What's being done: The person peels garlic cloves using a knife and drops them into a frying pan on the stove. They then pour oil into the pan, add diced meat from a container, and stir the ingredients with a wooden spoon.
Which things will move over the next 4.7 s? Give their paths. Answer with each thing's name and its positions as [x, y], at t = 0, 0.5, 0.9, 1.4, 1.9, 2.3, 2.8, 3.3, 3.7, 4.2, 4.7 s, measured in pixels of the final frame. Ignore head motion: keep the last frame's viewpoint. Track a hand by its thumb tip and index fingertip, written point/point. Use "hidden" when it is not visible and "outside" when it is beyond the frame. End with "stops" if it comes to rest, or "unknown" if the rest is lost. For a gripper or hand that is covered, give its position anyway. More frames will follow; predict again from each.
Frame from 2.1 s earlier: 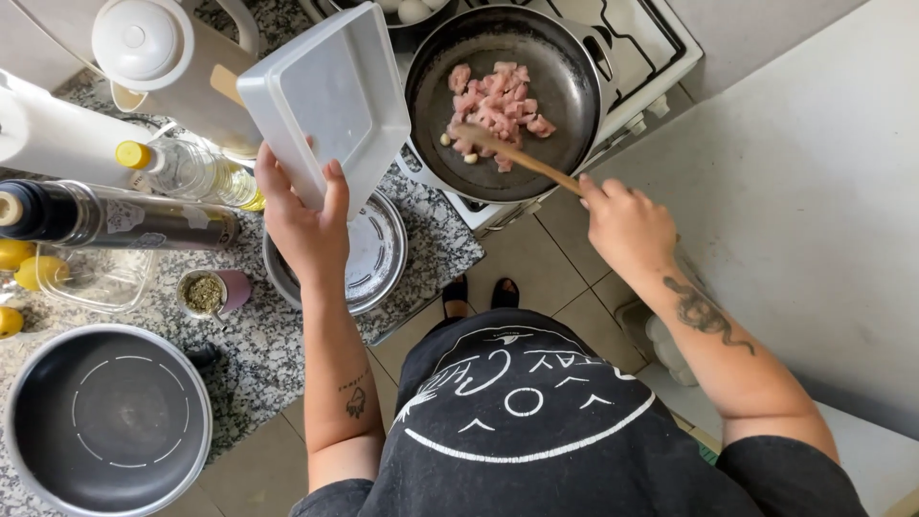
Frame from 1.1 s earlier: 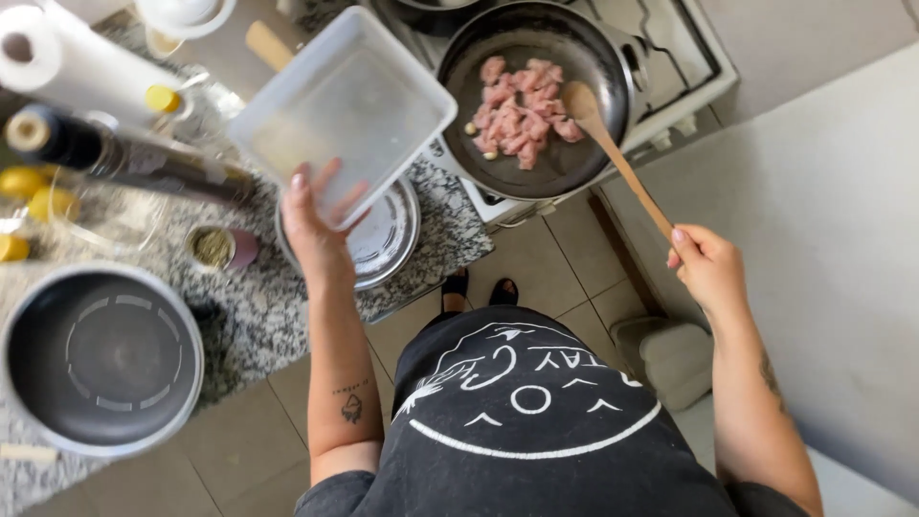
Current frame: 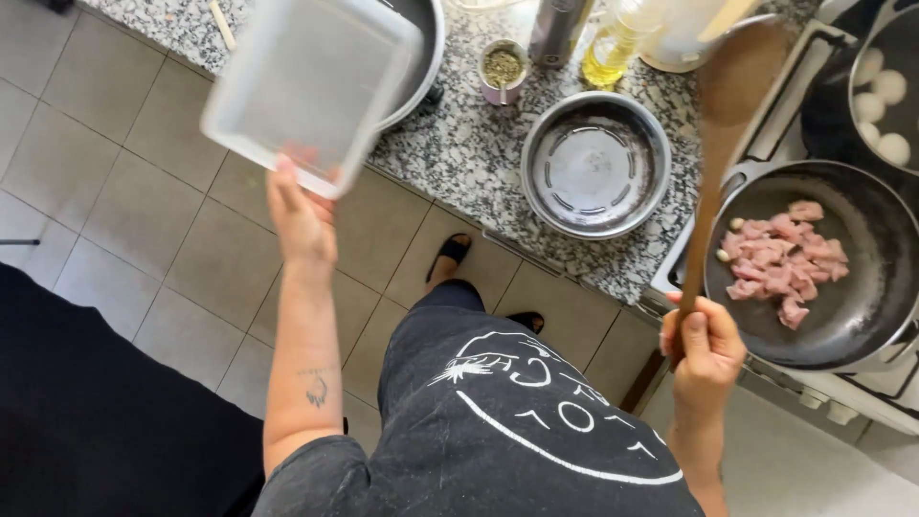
translucent rectangular plastic container: [312, 83] outside outside stops
wooden spoon: [711, 194] [398, 66] [352, 21] [361, 38] stops
orange cloth: hidden hidden hidden hidden hidden hidden outside outside outside [130, 242] [501, 395]
left hand: [280, 163]/[289, 148] outside/[199, 1] outside [107, 60]/[7, 22] outside outside outside outside outside [194, 257]/[203, 244] [497, 386]/[527, 389]
right hand: [696, 311]/[674, 299] [408, 142]/[418, 124] [361, 79]/[366, 60] [275, 68]/outside [170, 24]/[189, 36] outside outside outside outside [224, 279]/[230, 281] [488, 385]/[511, 396]

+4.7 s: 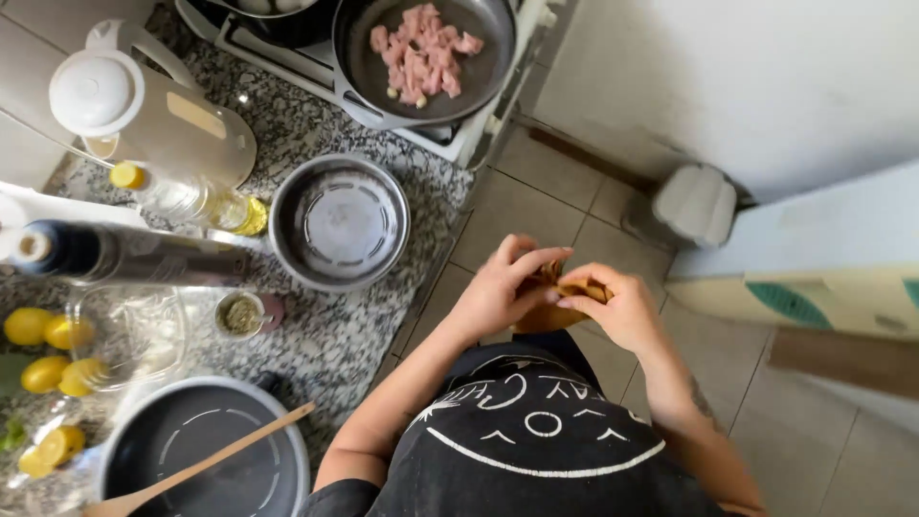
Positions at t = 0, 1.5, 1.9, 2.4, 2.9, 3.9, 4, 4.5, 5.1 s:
wooden spoon: [201, 465] [201, 465] [201, 465] [201, 465] [201, 465] [366, 310] [366, 317] [298, 316] outside
two-handled metal frying pan: [425, 46] [423, 60] [426, 65] [428, 51] [434, 34] [418, 57] [409, 67] [332, 165] [207, 378]
orange cloth: [557, 299] outside outside outside outside outside outside [480, 135] outside
diced raw meat: [424, 55] [421, 68] [429, 69] [432, 63] [436, 57] [420, 69] [414, 85] [338, 186] [206, 385]
left hand: [556, 297]/[557, 267] [509, 93]/[503, 83] [546, 108]/[538, 99] [569, 190]/[556, 186] [481, 270]/[487, 269] [460, 298]/[430, 301] [478, 309]/[445, 315] [408, 391]/[360, 384] outside
right hand: [558, 305]/[566, 282] outside outside outside outside outside outside [440, 90]/[421, 89] [154, 481]/[165, 446]

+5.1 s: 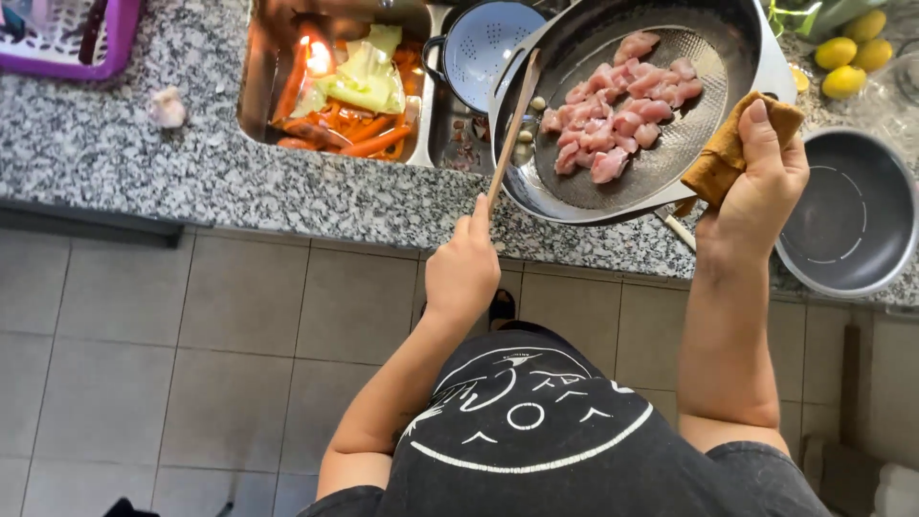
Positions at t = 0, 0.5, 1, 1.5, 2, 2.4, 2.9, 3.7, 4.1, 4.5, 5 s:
wooden spoon: [510, 141] [497, 155] [503, 176] [518, 180] [526, 181] [527, 177] [527, 176] [521, 172] [511, 129] [480, 131] [482, 160]
two-handled metal frying pan: [629, 108] [618, 119] [615, 112] [617, 108] [624, 111] [622, 105] [619, 104] [632, 104] [660, 128] [696, 139] [764, 185]
orange cloth: [732, 151] [731, 131] [727, 115] [733, 105] [734, 104] [730, 100] [728, 95] [764, 105] [750, 220] [741, 263] [819, 335]
diced raw meat: [620, 109] [619, 112] [619, 103] [626, 102] [633, 101] [627, 94] [625, 91] [630, 95] [629, 122] [658, 128] [709, 168]
left hand: [490, 241]/[480, 195] [479, 248]/[474, 208] [484, 269]/[485, 223] [497, 270]/[500, 227] [503, 270]/[507, 227] [504, 269]/[508, 224] [506, 269]/[508, 224] [500, 260]/[502, 217] [477, 233]/[472, 185] [447, 221]/[449, 179] [455, 233]/[452, 198]
right hand: [756, 105]/[757, 102] [751, 89]/[757, 92] [744, 71]/[746, 84] [744, 69]/[755, 79] [744, 68]/[759, 85] [746, 61]/[761, 81] [742, 57]/[757, 79] [782, 71]/[795, 69] [775, 192]/[769, 175] [774, 242]/[768, 238] [853, 315]/[849, 309]

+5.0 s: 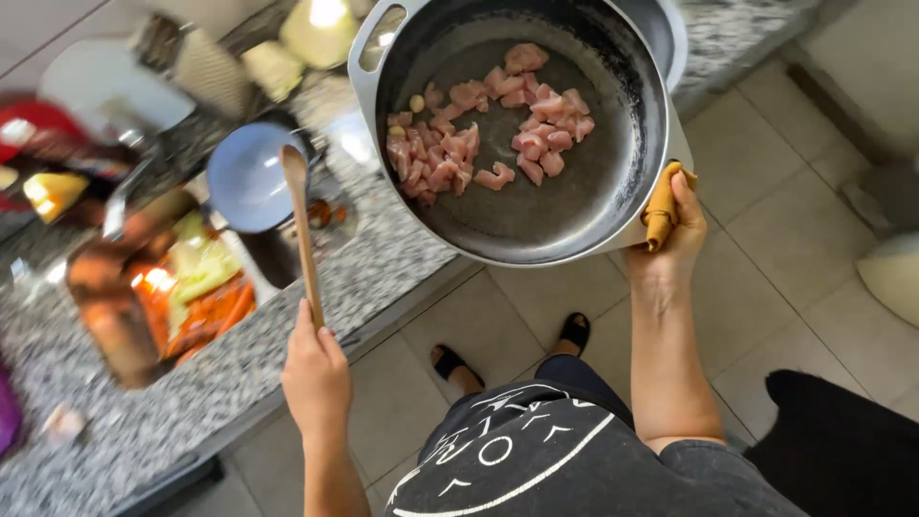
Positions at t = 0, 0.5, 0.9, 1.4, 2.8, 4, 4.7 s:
wooden spoon: [306, 251] [259, 255] [366, 294] [794, 17] [789, 26] outside outside
two-handled metal frying pan: [523, 122] [539, 115] [631, 90] [811, 0] outside stops
orange cloth: [665, 205] [666, 205] [713, 175] [867, 76] outside outside outside
diced raw meat: [491, 122] [509, 120] [602, 99] outside outside outside outside
left hand: [324, 330]/[304, 301] [294, 382]/[266, 343] [422, 422]/[382, 380] [827, 132]/[785, 103] [842, 106]/[807, 81] [848, 72]/[826, 76] [838, 83]/[820, 89]
right hand: [675, 173]/[672, 167] [691, 164]/[679, 160] [783, 137]/[773, 139] outside outside outside outside

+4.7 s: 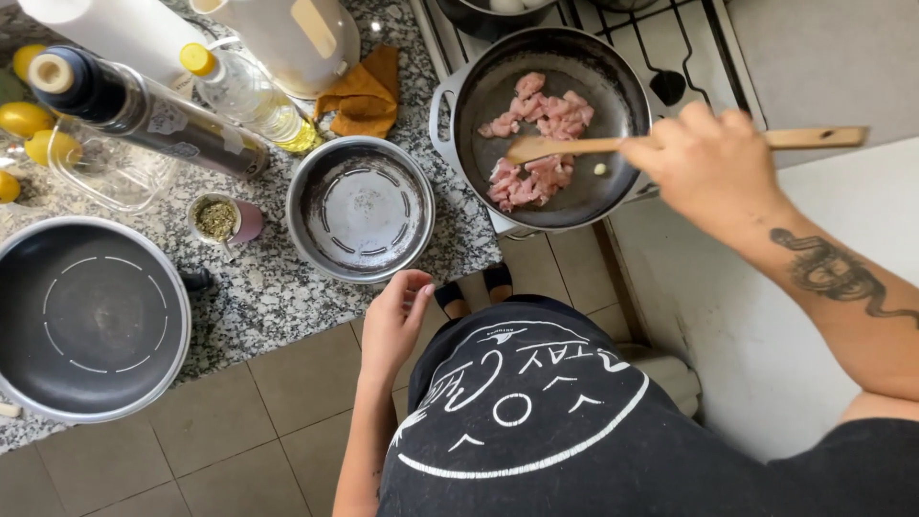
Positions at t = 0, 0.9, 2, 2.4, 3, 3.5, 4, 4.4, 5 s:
wooden spoon: [682, 142] [777, 160] [702, 130] [675, 115] [624, 123] [659, 124] [679, 170] [706, 174] [685, 224]
diced raw meat: [538, 139] [541, 130] [550, 123] [547, 126] [550, 133] [555, 136] [550, 149] [539, 154] [531, 160]
left hand: [430, 287]/[431, 282] [446, 281]/[446, 276] [442, 289]/[442, 284] [444, 290]/[444, 282] [442, 296]/[444, 288] [462, 290]/[464, 280] [461, 292]/[461, 279] [458, 291]/[456, 278] [452, 291]/[455, 280]
right hand: [660, 149]/[635, 151] [766, 167]/[722, 157] [699, 132]/[682, 127] [666, 114]/[655, 111] [617, 126]/[601, 125] [659, 123]/[647, 127] [675, 173]/[664, 167] [695, 178]/[685, 172] [677, 212]/[667, 211]

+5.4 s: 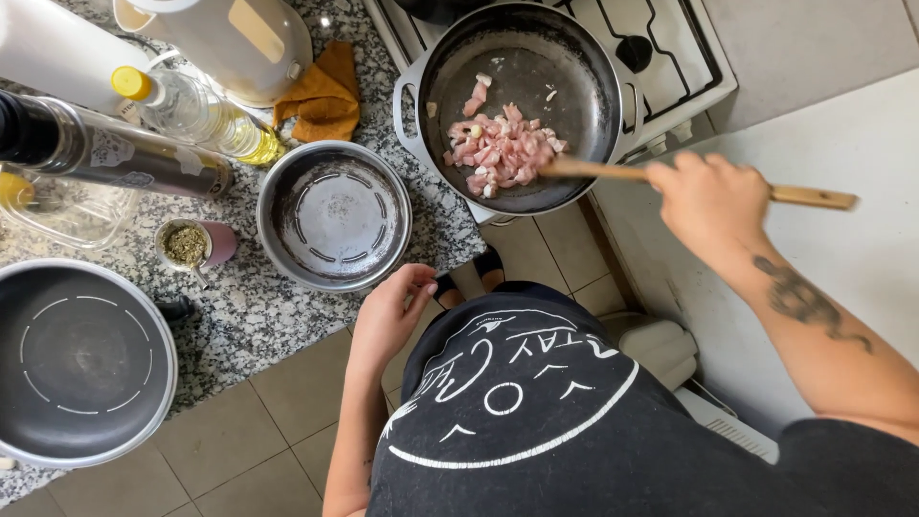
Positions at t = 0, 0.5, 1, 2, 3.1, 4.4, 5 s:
wooden spoon: [692, 181] [624, 187] [611, 158] [627, 137] [661, 134] [629, 132] [650, 196]
diced raw meat: [503, 144] [500, 128] [521, 115] stops
right hand: [681, 181]/[660, 186] [609, 191]/[601, 190] [593, 157]/[589, 157] [619, 140]/[582, 144] [650, 140]/[635, 131] [615, 132]/[606, 128] [646, 198]/[634, 191]

